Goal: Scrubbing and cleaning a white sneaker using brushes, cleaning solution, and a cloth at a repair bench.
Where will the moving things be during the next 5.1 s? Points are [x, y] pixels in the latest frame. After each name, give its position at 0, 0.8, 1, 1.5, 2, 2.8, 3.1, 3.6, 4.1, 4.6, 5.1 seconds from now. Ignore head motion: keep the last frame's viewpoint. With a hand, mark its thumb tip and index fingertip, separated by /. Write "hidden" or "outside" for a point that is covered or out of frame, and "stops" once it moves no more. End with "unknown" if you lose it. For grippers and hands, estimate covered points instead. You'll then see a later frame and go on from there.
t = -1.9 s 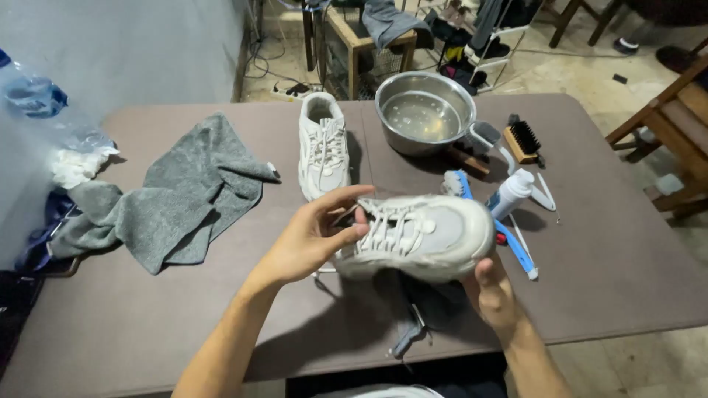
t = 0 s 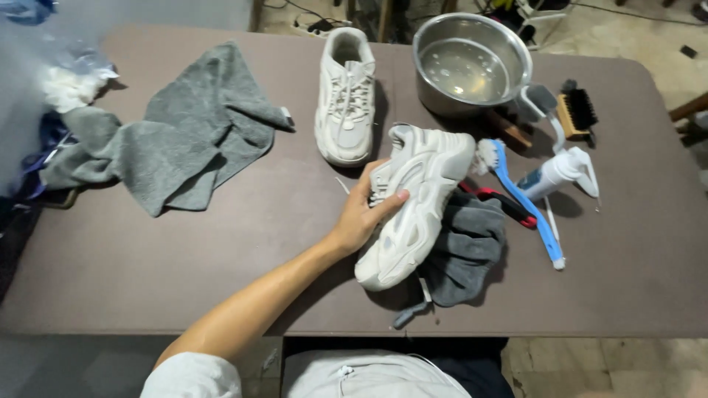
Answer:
white sneaker: [418, 205] [398, 195] [399, 198] [399, 199] [399, 198] [396, 198] [398, 200] [404, 211] [402, 211] [403, 203] [400, 199]
white foam cleaner bottle: [553, 175] [583, 222] [528, 245] [492, 254] [430, 297] [591, 200] [614, 205] [626, 202] stops
blue long-handled brush: [524, 201] [524, 201] [524, 201] [524, 201] [524, 201] [524, 201] [524, 201] [563, 212] [584, 252] [527, 266] [486, 271]
dark gray cloth: [462, 250] [462, 250] [462, 250] [462, 250] [462, 250] [462, 250] [462, 250] [462, 250] [494, 243] [569, 245] [569, 245]
left hand: [404, 195]/[395, 163] [389, 168]/[377, 157] [391, 170]/[381, 159] [396, 171]/[381, 162] [397, 168]/[381, 162] [388, 171]/[380, 155] [390, 174]/[381, 158] [403, 178]/[391, 170] [396, 179]/[389, 167] [401, 175]/[391, 163] [402, 174]/[390, 160]

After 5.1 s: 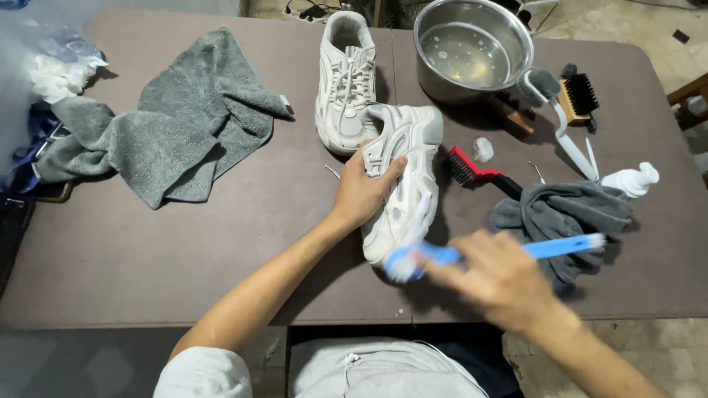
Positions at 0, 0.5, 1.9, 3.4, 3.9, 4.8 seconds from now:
white sneaker: [403, 184] [406, 184] [423, 180] [423, 201] [424, 206] [423, 191]
blue long-handled brush: [494, 253] [495, 254] [495, 228] [541, 208] [555, 199] [545, 198]
left hand: [404, 158]/[391, 145] [409, 158]/[398, 147] [425, 179]/[419, 169] [430, 187]/[423, 175] [430, 194]/[426, 177] [420, 185]/[412, 181]
right hand: [446, 264]/[435, 249] [452, 260]/[438, 247] [472, 252]/[449, 235] [504, 205]/[479, 190] [508, 200]/[484, 187] [496, 212]/[480, 199]

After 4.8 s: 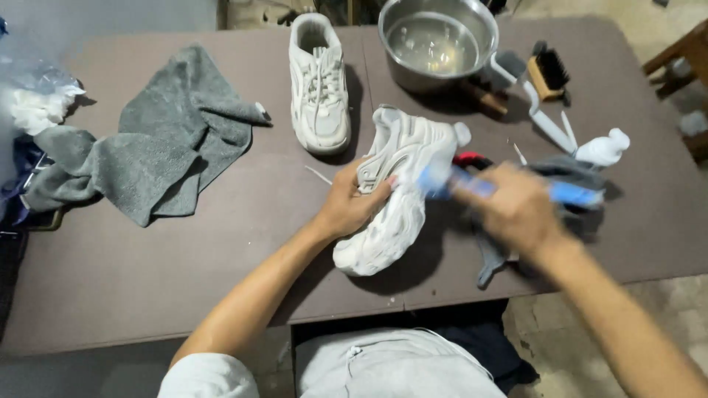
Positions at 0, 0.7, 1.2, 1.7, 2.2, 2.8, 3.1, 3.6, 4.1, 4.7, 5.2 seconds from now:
white sneaker: [396, 193] [396, 213] [393, 209] [388, 203] [388, 205] [388, 198] [387, 196] [388, 199] [383, 193] [381, 188] [372, 170]
blue long-handled brush: [510, 189] [526, 191] [531, 190] [494, 227] [482, 238] [480, 226] [477, 223] [485, 220] [484, 140] [431, 173] [431, 173]
dark gray cloth: [548, 205] [548, 205] [548, 205] [548, 205] [548, 205] [548, 205] [548, 205] [548, 205] [548, 205] [521, 242] [585, 218]
left hand: [392, 188]/[385, 184] [401, 199]/[397, 186] [395, 194]/[391, 182] [384, 183]/[383, 179] [390, 178]/[385, 169] [387, 178]/[384, 170] [387, 176]/[385, 170] [389, 174]/[384, 166] [376, 177]/[371, 174] [373, 173]/[370, 162] [375, 174]/[362, 182]
right hand: [470, 206]/[454, 196] [481, 189]/[455, 179] [482, 199]/[458, 186] [453, 235]/[427, 223] [442, 251]/[424, 242] [444, 243]/[429, 236] [447, 229]/[423, 220] [444, 241]/[433, 236] [445, 135]/[441, 125] [565, 218]/[577, 216] [672, 146]/[683, 127]

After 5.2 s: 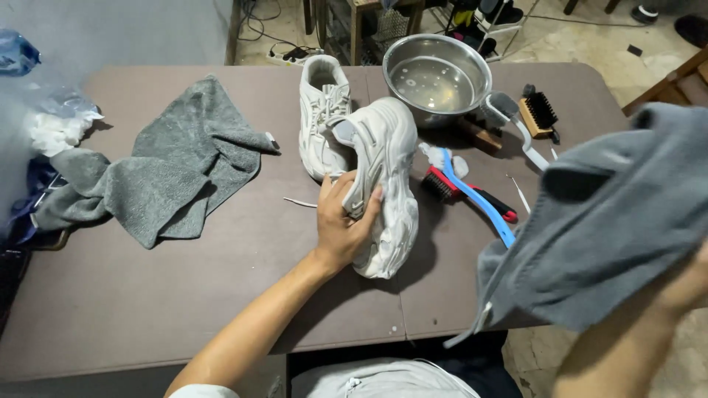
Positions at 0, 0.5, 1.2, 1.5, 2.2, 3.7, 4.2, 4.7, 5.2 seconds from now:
white sneaker: [382, 186] [371, 183] [379, 174] [385, 169] [380, 175] [379, 175] [362, 180] [371, 185] [376, 172]
dark gray cloth: [597, 221] [377, 191] [377, 199] [383, 215] [369, 222] [386, 241] [528, 285] [431, 250] [427, 252]
left hand: [384, 189]/[371, 197] [380, 209]/[371, 204] [339, 223]/[334, 216] [338, 238]/[335, 230] [393, 217]/[391, 205] [352, 184]/[352, 176] [348, 174]/[339, 159] [367, 187]/[360, 195] [367, 186]/[362, 194]
right hand: [666, 166]/[675, 149] [375, 178]/[393, 159] [400, 195]/[407, 174] [401, 239]/[413, 231] [364, 273]/[380, 274] [406, 254]/[408, 246] [636, 301]/[561, 260] [400, 154]/[410, 140] [401, 171]/[410, 162]

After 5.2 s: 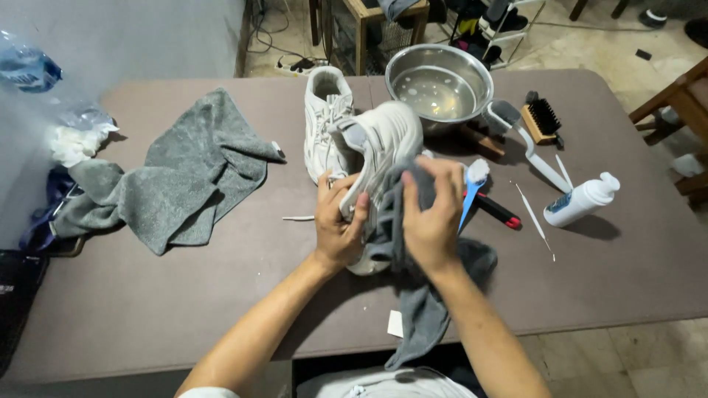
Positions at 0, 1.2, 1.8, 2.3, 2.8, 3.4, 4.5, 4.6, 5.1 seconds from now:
white sneaker: [378, 182] [380, 198] [388, 199] [368, 185] [385, 192] [387, 197] [389, 203] [388, 196] [383, 198]
dark gray cloth: [420, 260] [419, 258] [428, 245] [424, 279] [420, 278] [420, 272] [430, 261] [426, 274] [423, 268]
left hand: [369, 196]/[364, 204] [376, 201]/[371, 212] [381, 205]/[373, 219] [340, 182]/[346, 178] [365, 190]/[366, 202] [376, 196]/[374, 206] [379, 191]/[375, 203] [373, 186]/[371, 198] [370, 188]/[367, 200]
right hand: [402, 181]/[411, 172] [417, 153]/[433, 147] [433, 163]/[445, 158] [369, 263]/[377, 253] [391, 255]/[404, 250] [406, 226]/[420, 219] [425, 170]/[437, 162] [410, 201]/[422, 195] [416, 185]/[428, 178]

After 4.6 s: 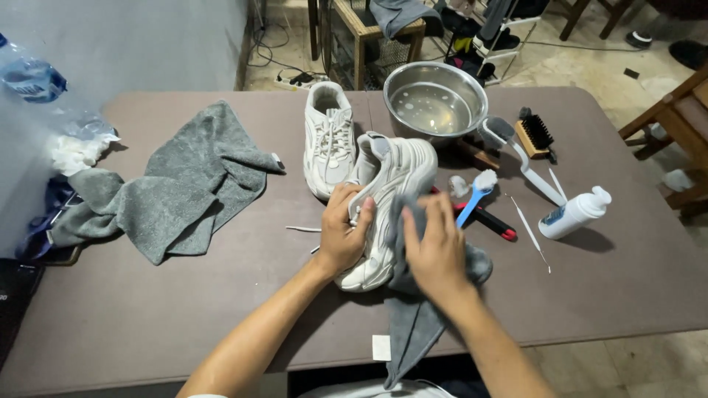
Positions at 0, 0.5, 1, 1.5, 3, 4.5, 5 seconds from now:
white sneaker: [385, 208] [380, 210] [386, 212] [392, 212] [358, 197] [386, 201] [397, 218]
dark gray cloth: [423, 285] [420, 279] [422, 275] [424, 291] [423, 287] [416, 271] [428, 301]
left hand: [370, 198]/[368, 209] [367, 200]/[365, 212] [377, 204]/[373, 216] [388, 210]/[381, 223] [329, 180]/[339, 185] [363, 204]/[365, 209] [375, 203]/[383, 195]
right hand: [406, 213]/[418, 207] [412, 198]/[424, 191] [414, 197]/[425, 193] [410, 229]/[421, 223] [359, 309]/[356, 293] [368, 267]/[356, 243] [446, 252]/[471, 197]

